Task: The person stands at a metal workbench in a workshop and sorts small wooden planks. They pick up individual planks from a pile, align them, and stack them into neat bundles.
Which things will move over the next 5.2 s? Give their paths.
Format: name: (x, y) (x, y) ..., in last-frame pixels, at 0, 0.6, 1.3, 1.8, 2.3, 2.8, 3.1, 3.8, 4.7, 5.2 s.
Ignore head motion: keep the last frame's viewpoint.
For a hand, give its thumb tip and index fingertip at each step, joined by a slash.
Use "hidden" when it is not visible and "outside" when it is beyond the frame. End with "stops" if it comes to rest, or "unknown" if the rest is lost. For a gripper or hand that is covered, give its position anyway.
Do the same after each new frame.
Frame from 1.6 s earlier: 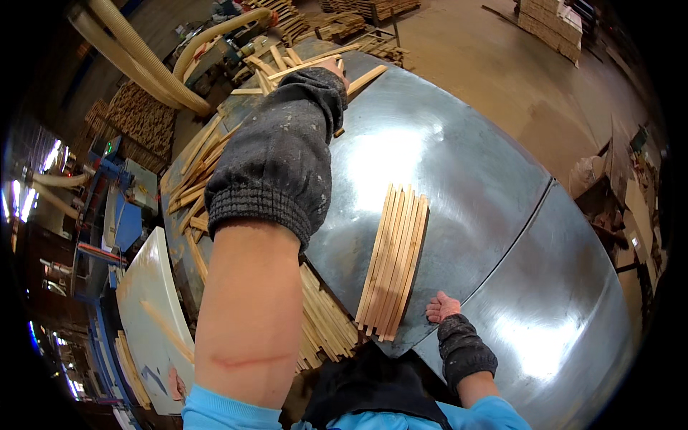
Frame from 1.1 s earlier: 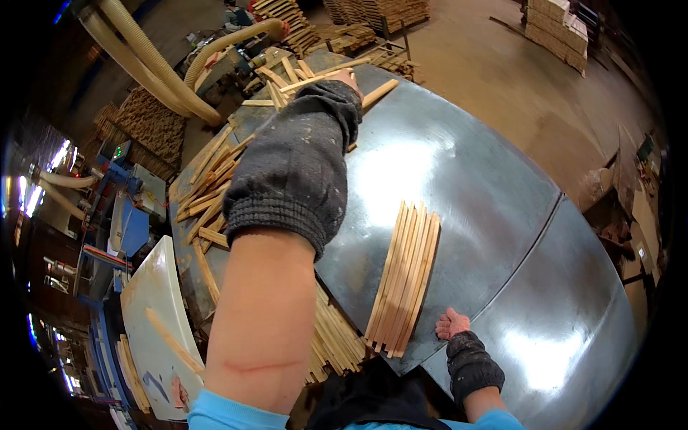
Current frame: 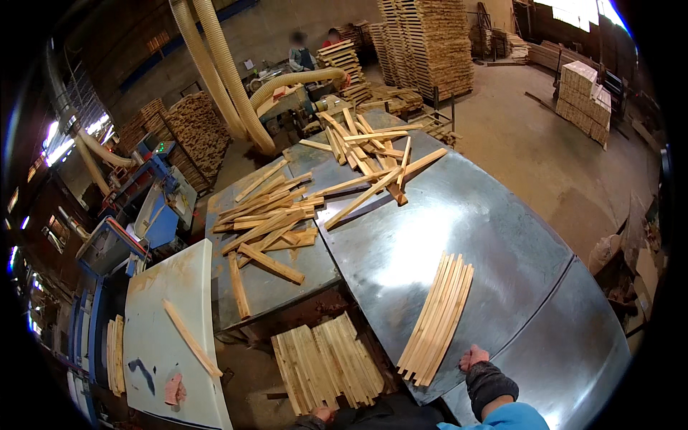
left hand: (335, 408)/(335, 411) (341, 426)/(342, 427) outside (327, 393)/(329, 381) unknown
right hand: (471, 345)/(471, 353) (417, 277)/(419, 277) (351, 249)/(356, 240) (386, 377)/(385, 375) (392, 374)/(390, 372) (376, 381)/(376, 379) (378, 387)/(377, 384) (374, 397)/(372, 391) (373, 158)/(384, 158) (378, 147)/(388, 139)

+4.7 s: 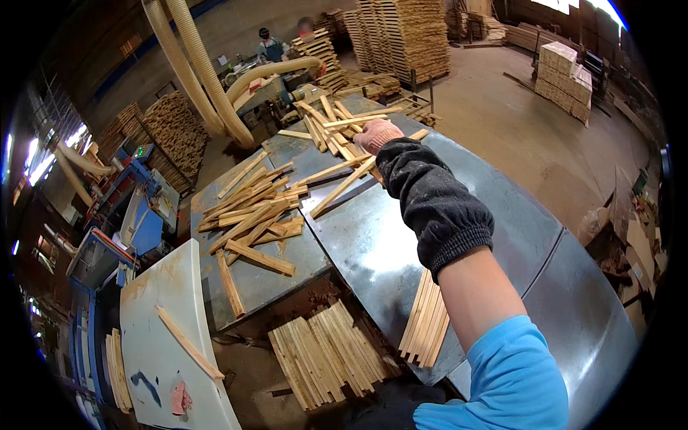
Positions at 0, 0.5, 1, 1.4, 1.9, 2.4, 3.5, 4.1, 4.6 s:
left hand: (341, 414)/(346, 418) (340, 427)/outside (344, 422)/(344, 422) (354, 419)/(358, 420) (349, 397)/(349, 395) outside outside outside outside
right hand: (356, 138)/(366, 138) (360, 127)/(369, 120) (364, 227)/(365, 221) (375, 368)/(372, 363) (383, 365)/(383, 365) (385, 367)/(384, 365) (373, 157)/(380, 155) (361, 138)/(369, 132) (368, 316)/(369, 313)

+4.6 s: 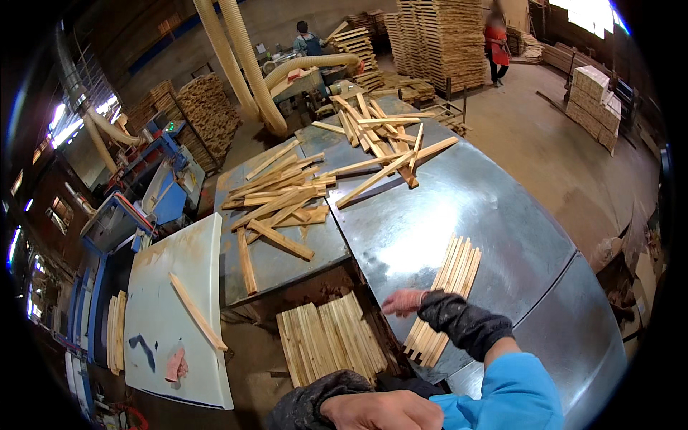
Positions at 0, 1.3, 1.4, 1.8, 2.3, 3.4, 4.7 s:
left hand: outside (344, 416)/(346, 416) (344, 416)/(345, 416) (343, 414)/(344, 414) (343, 415)/(344, 414) outside outside
right hand: (382, 308)/(383, 305) (376, 362)/(376, 357) (375, 367)/(376, 362) (376, 369)/(377, 364) (389, 370)/(380, 362) (393, 378)/(384, 372) (384, 375)/(386, 370)

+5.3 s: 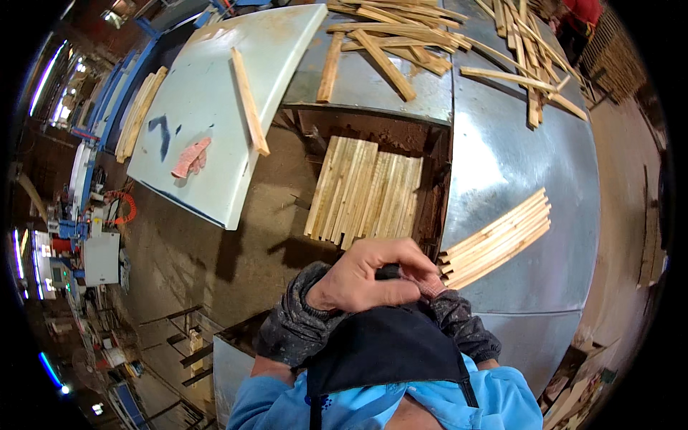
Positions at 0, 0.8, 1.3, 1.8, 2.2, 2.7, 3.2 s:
pink work glove: (191, 158) (195, 156) (240, 246) (295, 265) (319, 253) (311, 245) (314, 254)
left hand: (412, 298)/(426, 274) (185, 172)/(183, 159) (228, 249)/(234, 246) (288, 256)/(293, 255) (311, 270)/(310, 266) (317, 225)/(328, 225) (324, 282)/(332, 257)
right hand: (402, 272)/(400, 267) (320, 275)/(329, 264) (255, 270)/(261, 270) (288, 266)/(292, 268) (318, 269)/(328, 263) (297, 261)/(306, 261) (314, 254)/(319, 244)

